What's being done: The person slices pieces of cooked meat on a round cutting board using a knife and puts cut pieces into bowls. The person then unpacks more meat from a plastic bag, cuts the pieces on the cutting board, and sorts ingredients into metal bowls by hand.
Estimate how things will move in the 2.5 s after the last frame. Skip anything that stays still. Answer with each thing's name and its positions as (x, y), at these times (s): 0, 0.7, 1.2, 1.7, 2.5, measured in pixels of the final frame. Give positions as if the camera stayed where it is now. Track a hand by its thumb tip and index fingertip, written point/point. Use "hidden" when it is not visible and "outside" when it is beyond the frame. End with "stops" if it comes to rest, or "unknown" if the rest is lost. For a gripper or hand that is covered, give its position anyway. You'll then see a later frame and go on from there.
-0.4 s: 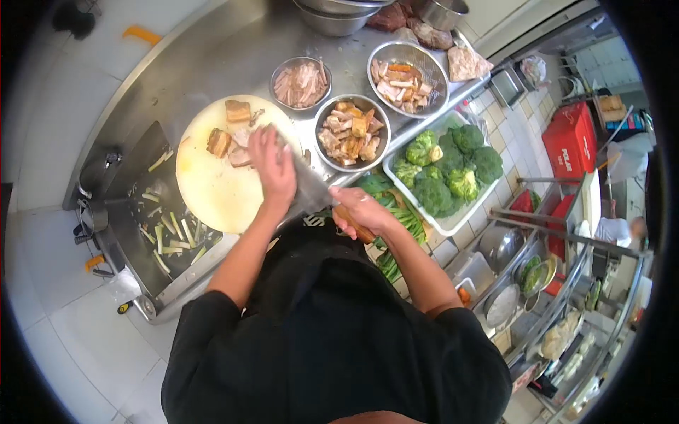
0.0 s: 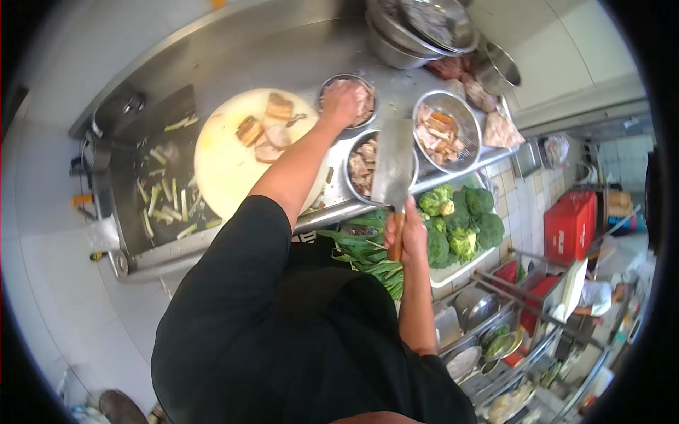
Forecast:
cleaver with wooden handle: (394, 178) (324, 208) (274, 222) (259, 209) (304, 231)
browned pork belly chunk: (249, 130) (250, 165) (261, 217) (252, 213) (249, 214)
thin slice of browned pork: hidden hidden hidden (264, 196) (292, 186)
left hand: (356, 97)/(357, 83) (255, 163)/(248, 153) (260, 226)/(261, 213) (254, 224)/(253, 205) (288, 190)/(290, 183)
right hand: (414, 194)/(395, 224) (329, 242)/(332, 246) (288, 257)/(293, 257) (272, 244)/(285, 236) (314, 260)/(325, 246)

